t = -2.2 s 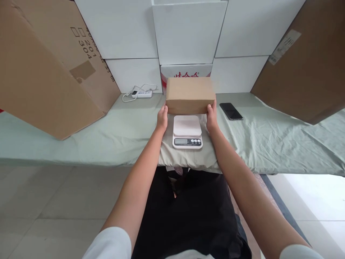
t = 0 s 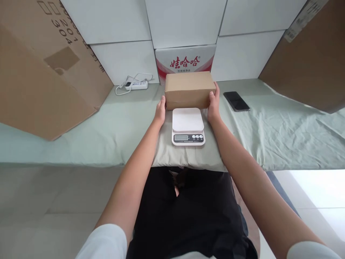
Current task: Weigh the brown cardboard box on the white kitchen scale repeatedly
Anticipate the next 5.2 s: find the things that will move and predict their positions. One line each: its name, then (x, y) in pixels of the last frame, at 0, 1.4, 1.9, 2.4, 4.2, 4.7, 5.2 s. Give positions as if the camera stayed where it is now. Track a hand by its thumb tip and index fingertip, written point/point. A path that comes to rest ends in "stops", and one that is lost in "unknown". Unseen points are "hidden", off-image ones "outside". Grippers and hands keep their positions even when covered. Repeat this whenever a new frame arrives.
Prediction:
small brown cardboard box: (190, 91) (187, 90) (192, 96) (193, 105) (187, 94) stops
right hand: (210, 93)/(210, 82) (204, 98)/(204, 87) (213, 110)/(220, 89) (217, 115)/(222, 97) (209, 94)/(214, 88) (207, 96)/(211, 89) (204, 97)/(204, 88)

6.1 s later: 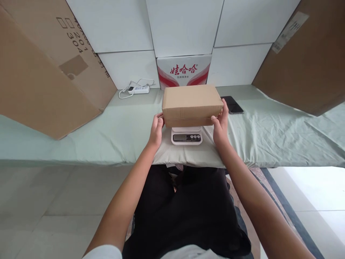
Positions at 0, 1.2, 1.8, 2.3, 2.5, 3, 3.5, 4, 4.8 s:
small brown cardboard box: (192, 106) (190, 106) (187, 87) (188, 97) (187, 97) (188, 98) (188, 98) (187, 97) (192, 108)
left hand: (161, 116)/(165, 114) (161, 116)/(165, 110) (159, 95)/(167, 95) (165, 100)/(168, 103) (166, 101)/(167, 101) (165, 99)/(169, 100) (166, 101)/(169, 102) (166, 100)/(169, 100) (164, 117)/(170, 113)
right hand: (211, 117)/(219, 99) (209, 116)/(215, 99) (203, 91)/(209, 77) (200, 99)/(205, 89) (200, 99)/(206, 89) (201, 100)/(207, 90) (201, 101)/(205, 91) (200, 100)/(207, 90) (214, 114)/(218, 100)

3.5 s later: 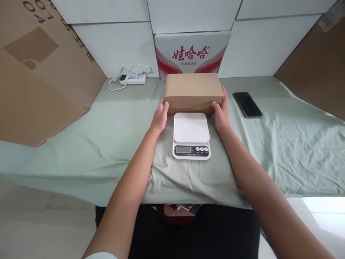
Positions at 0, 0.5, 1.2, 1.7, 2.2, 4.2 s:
small brown cardboard box: (194, 94) (193, 94) (200, 113) (199, 113) (201, 98) (192, 94)
left hand: (166, 100)/(169, 99) (166, 100)/(169, 96) (163, 129)/(170, 117) (157, 127)/(164, 115) (156, 110)/(167, 104) unknown
right hand: (210, 101)/(216, 87) (210, 101)/(219, 85) (229, 126)/(235, 103) (235, 126)/(237, 103) (243, 107)/(240, 85) (213, 100)/(213, 88)

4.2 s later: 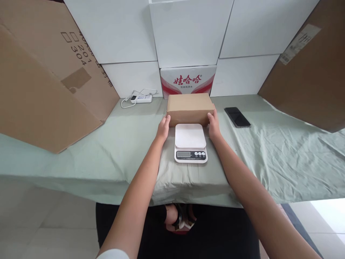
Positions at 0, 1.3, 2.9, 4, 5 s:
small brown cardboard box: (190, 109) (195, 123) (191, 110) (195, 122) (196, 101)
right hand: (207, 113)/(207, 104) (227, 132)/(225, 118) (212, 112)/(210, 105) (220, 130)/(220, 116) (225, 108)/(219, 95)

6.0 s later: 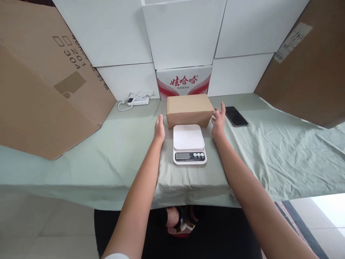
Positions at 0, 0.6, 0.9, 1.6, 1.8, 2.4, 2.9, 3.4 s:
small brown cardboard box: (189, 111) (189, 111) (189, 111) (190, 111) (188, 107) (194, 125) stops
left hand: (156, 111)/(160, 112) (150, 113)/(156, 112) (151, 114)/(157, 113) (164, 113)/(171, 116) (163, 112)/(168, 112) (162, 136)/(170, 131) (150, 136)/(152, 125) (156, 136)/(162, 127)

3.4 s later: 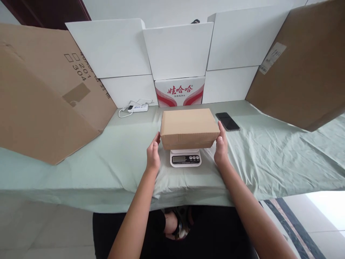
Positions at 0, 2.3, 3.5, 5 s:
small brown cardboard box: (189, 129) (183, 116) (188, 130) (184, 117)
right hand: (218, 136)/(217, 122) (201, 116)/(201, 108) (212, 138)/(213, 122) (198, 118)/(202, 109)

